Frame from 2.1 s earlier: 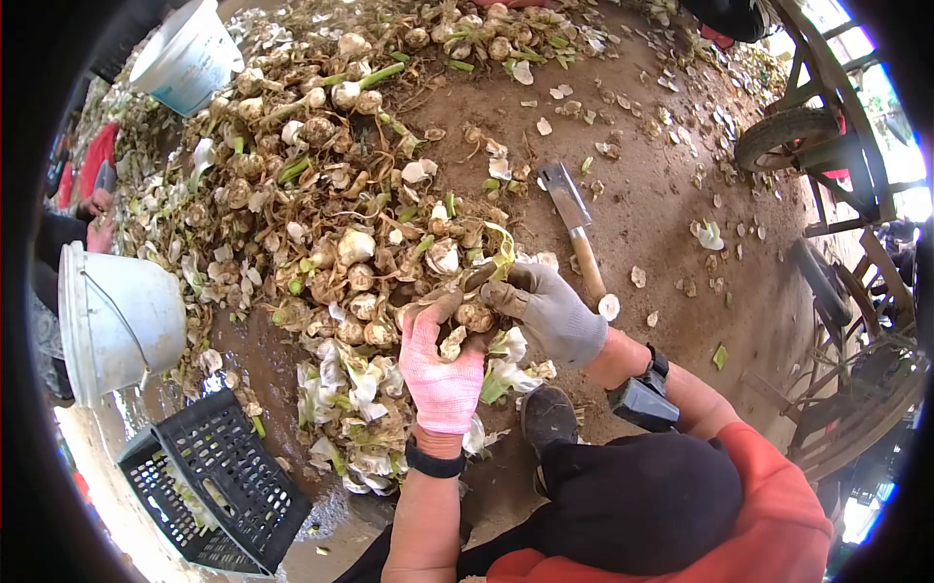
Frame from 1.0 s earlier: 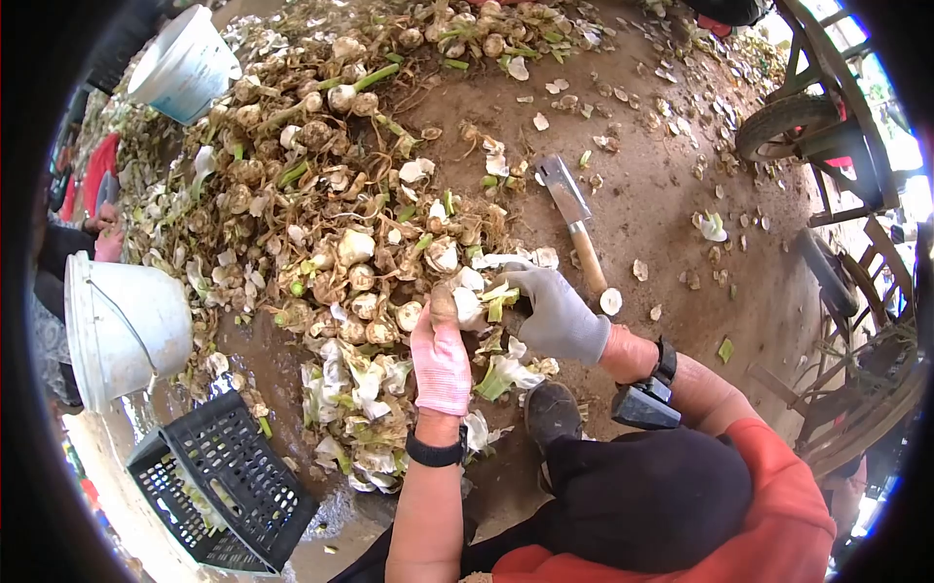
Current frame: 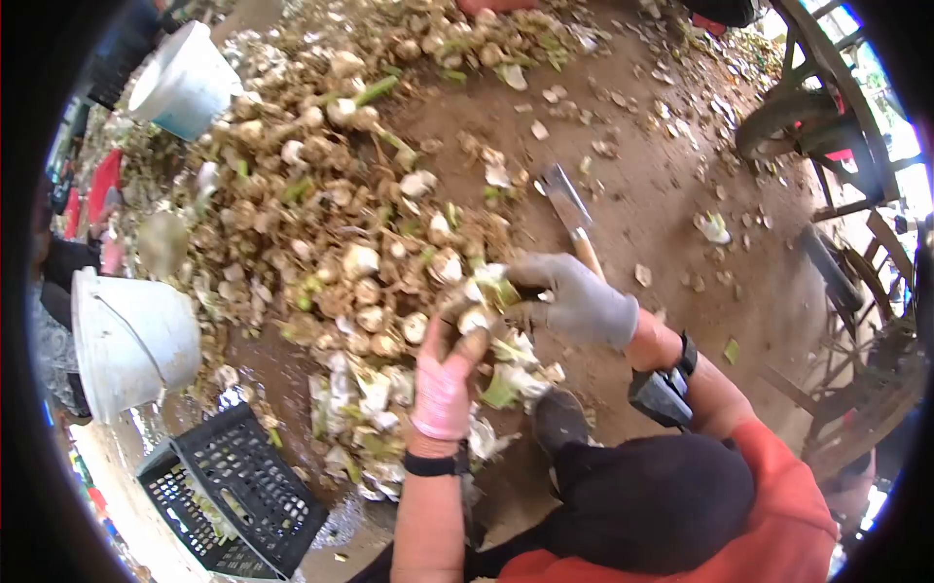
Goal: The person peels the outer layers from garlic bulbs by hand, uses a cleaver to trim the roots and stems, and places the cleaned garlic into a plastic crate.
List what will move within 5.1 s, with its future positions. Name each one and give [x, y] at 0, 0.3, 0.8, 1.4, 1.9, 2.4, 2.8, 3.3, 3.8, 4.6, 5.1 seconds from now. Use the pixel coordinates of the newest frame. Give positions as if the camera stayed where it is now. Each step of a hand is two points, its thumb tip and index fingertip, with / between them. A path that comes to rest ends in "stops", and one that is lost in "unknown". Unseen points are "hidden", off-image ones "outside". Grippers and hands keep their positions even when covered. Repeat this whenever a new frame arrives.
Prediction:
garlic bulb: [473, 318] [497, 340] hidden hidden hidden hidden hidden hidden hidden hidden hidden
garlic bulb: [445, 267] [445, 267] [445, 267] [453, 282] [462, 297] [476, 313] [474, 317] [472, 320] [495, 326] [495, 348] [474, 344]
left hand: [482, 334]/[474, 304] [470, 344]/[494, 313] [151, 103]/[175, 100] [450, 292]/[430, 250] [487, 313]/[446, 273] [498, 327]/[461, 293] [443, 310]/[467, 295] [498, 335]/[454, 290] [500, 350]/[478, 300] [469, 361]/[486, 323] [461, 344]/[466, 314]
right hand: [520, 315]/[502, 283] [525, 285]/[513, 270] [503, 319]/[509, 301] [506, 285]/[496, 269] [495, 282]/[483, 274] [499, 292]/[488, 285] [499, 305]/[496, 303] [510, 309]/[512, 306] [527, 310]/[505, 283] [520, 289]/[516, 283] [507, 342]/[490, 325]

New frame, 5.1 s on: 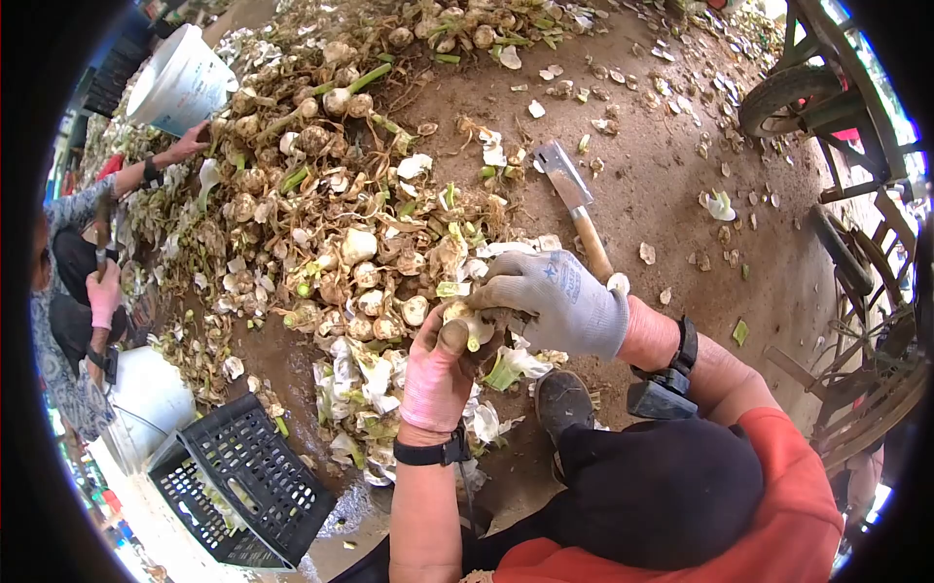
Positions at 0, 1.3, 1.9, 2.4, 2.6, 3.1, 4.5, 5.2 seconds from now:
garlic bulb: hidden [478, 303] [463, 314] [466, 314] [463, 312] [462, 310] [419, 317] [445, 307]
left hand: [452, 323]/[461, 293] [456, 325]/[434, 298] [486, 324]/[445, 295] [491, 321]/[446, 294] [493, 318]/[446, 290] [488, 321]/[445, 283] [377, 305]/[369, 269] [446, 305]/[437, 285]
right hand: [501, 320]/[482, 303] [485, 321]/[471, 281] [455, 291]/[459, 275] [475, 287]/[465, 272] [468, 281]/[460, 267] [486, 285]/[478, 264] [498, 308]/[471, 283] [478, 317]/[479, 303]

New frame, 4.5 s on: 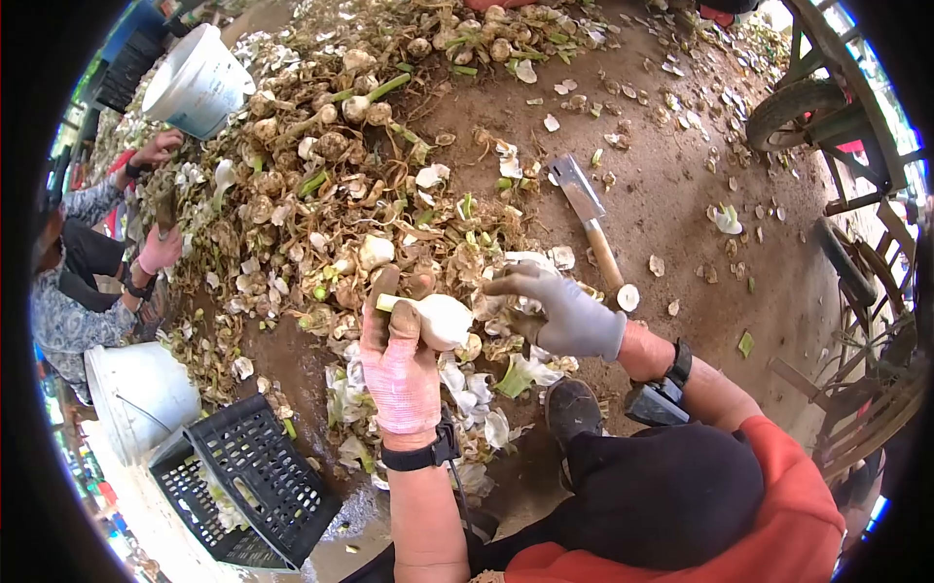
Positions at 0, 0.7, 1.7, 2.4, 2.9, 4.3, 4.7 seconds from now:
garlic bulb: [441, 321] [464, 312] [397, 343] hidden hidden hidden hidden
garlic bulb: hidden hidden hidden [426, 318] [460, 323] [486, 323] [477, 306]
left hand: [401, 307]/[392, 274] [467, 310]/[459, 291] [399, 333]/[400, 310] [250, 377]/[253, 360] [470, 328]/[444, 308] [464, 318]/[487, 300] [482, 319]/[467, 292]
right hand: [515, 315]/[489, 290] [496, 323]/[497, 310] [496, 430]/[482, 437] [442, 313]/[430, 300] [478, 328]/[460, 306] [508, 307]/[500, 305] [513, 292]/[501, 277]

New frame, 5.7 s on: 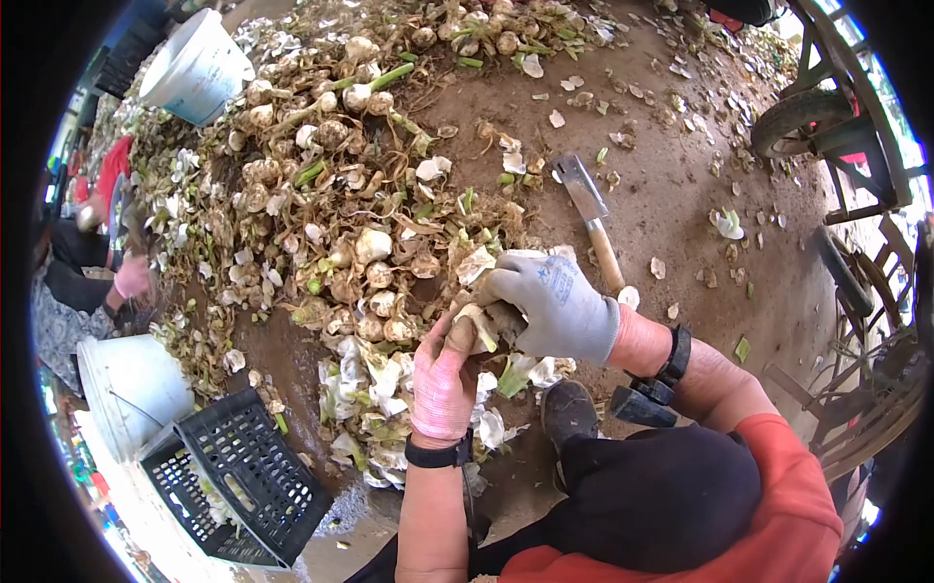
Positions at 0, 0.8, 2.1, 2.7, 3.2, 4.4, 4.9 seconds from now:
small garlic bulb: [425, 265] [425, 265] [418, 268] [474, 313] [473, 317] [480, 313] [475, 322]
left hand: [458, 319]/[473, 302] [461, 330]/[462, 305] [236, 402]/[248, 382] [496, 328]/[458, 289] [495, 333]/[461, 306] [488, 329]/[471, 289] [469, 322]/[469, 294]
right hand: [499, 312]/[502, 301] [505, 320]/[496, 304] [437, 275]/[416, 257] [487, 293]/[484, 290] [485, 304]/[478, 288] [520, 267]/[498, 250] [507, 312]/[502, 300]

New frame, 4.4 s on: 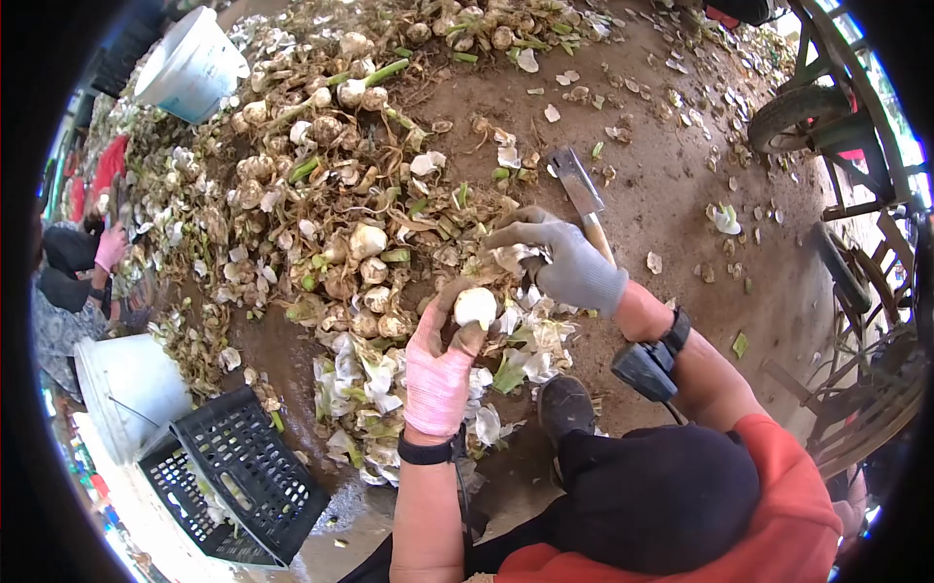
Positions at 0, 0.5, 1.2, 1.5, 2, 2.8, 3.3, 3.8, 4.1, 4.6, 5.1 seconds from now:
small garlic bulb: [474, 308] [469, 317] [467, 327] [234, 390] hidden hidden hidden hidden hidden hidden hidden
large garlic bulb: [368, 240] [368, 240] [368, 240] [368, 240] [389, 276] [471, 307] [445, 301] [448, 315] [475, 318] [463, 323] [477, 363]
left hand: [483, 324]/[465, 284] [463, 317]/[464, 289] [496, 337]/[456, 283] [240, 395]/[240, 372] [366, 332]/[355, 310] [489, 326]/[450, 277] [428, 310]/[422, 280] [483, 330]/[446, 285] [497, 347]/[465, 289] [454, 345]/[457, 296] [441, 372]/[479, 305]
right hand: [515, 262]/[492, 244] [502, 307]/[496, 294] [490, 308]/[471, 306] [434, 245]/[417, 239] [395, 282]/[386, 255] [471, 284]/[458, 273] [499, 286]/[496, 279] [502, 285]/[484, 273] [527, 251]/[505, 232] [497, 303]/[486, 294] [518, 277]/[515, 279]

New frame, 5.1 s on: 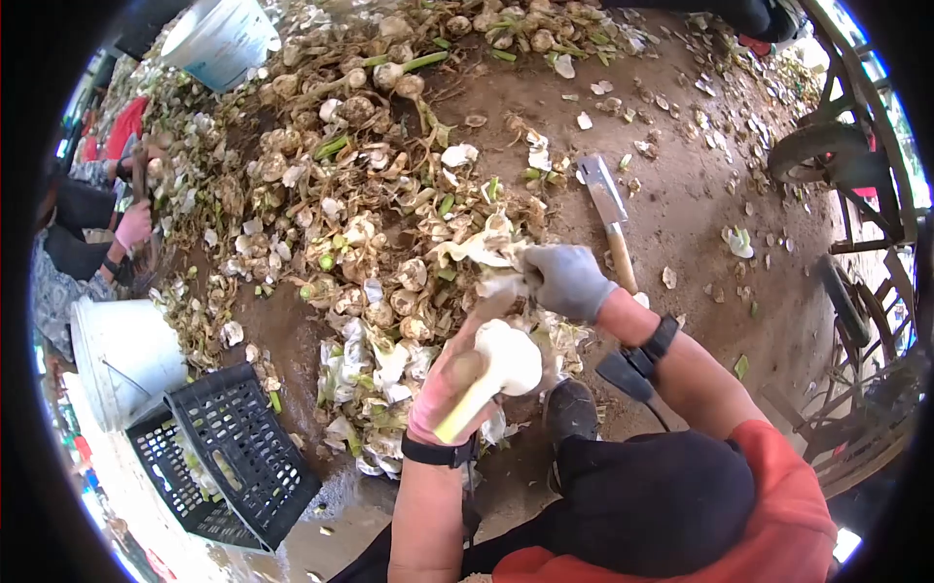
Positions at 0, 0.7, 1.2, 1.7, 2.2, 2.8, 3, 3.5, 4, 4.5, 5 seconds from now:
large garlic bulb: [505, 359] [445, 363] hidden hidden hidden hidden hidden hidden hidden hidden hidden
garlic bulb: [413, 273] [413, 273] [408, 268] [469, 311] [488, 317] [479, 310] [491, 314] [478, 311] [486, 329] [484, 322] [503, 355]
left hand: [473, 364]/[509, 301] [446, 404]/[428, 279] [223, 390]/[234, 370] [484, 328]/[451, 289] [511, 330]/[470, 292] [489, 323]/[471, 293] [479, 322]/[480, 294] [453, 312]/[469, 281] [471, 334]/[483, 303] [469, 326]/[479, 301] [482, 366]/[500, 317]
right hand: [542, 277]/[538, 279] [538, 309]/[511, 311] [418, 282]/[405, 266] [477, 308]/[470, 286] [488, 309]/[495, 295] [510, 304]/[497, 291] [514, 301]/[500, 288] [518, 309]/[503, 276] [537, 265]/[517, 248] [518, 322]/[513, 305] [540, 283]/[533, 278]

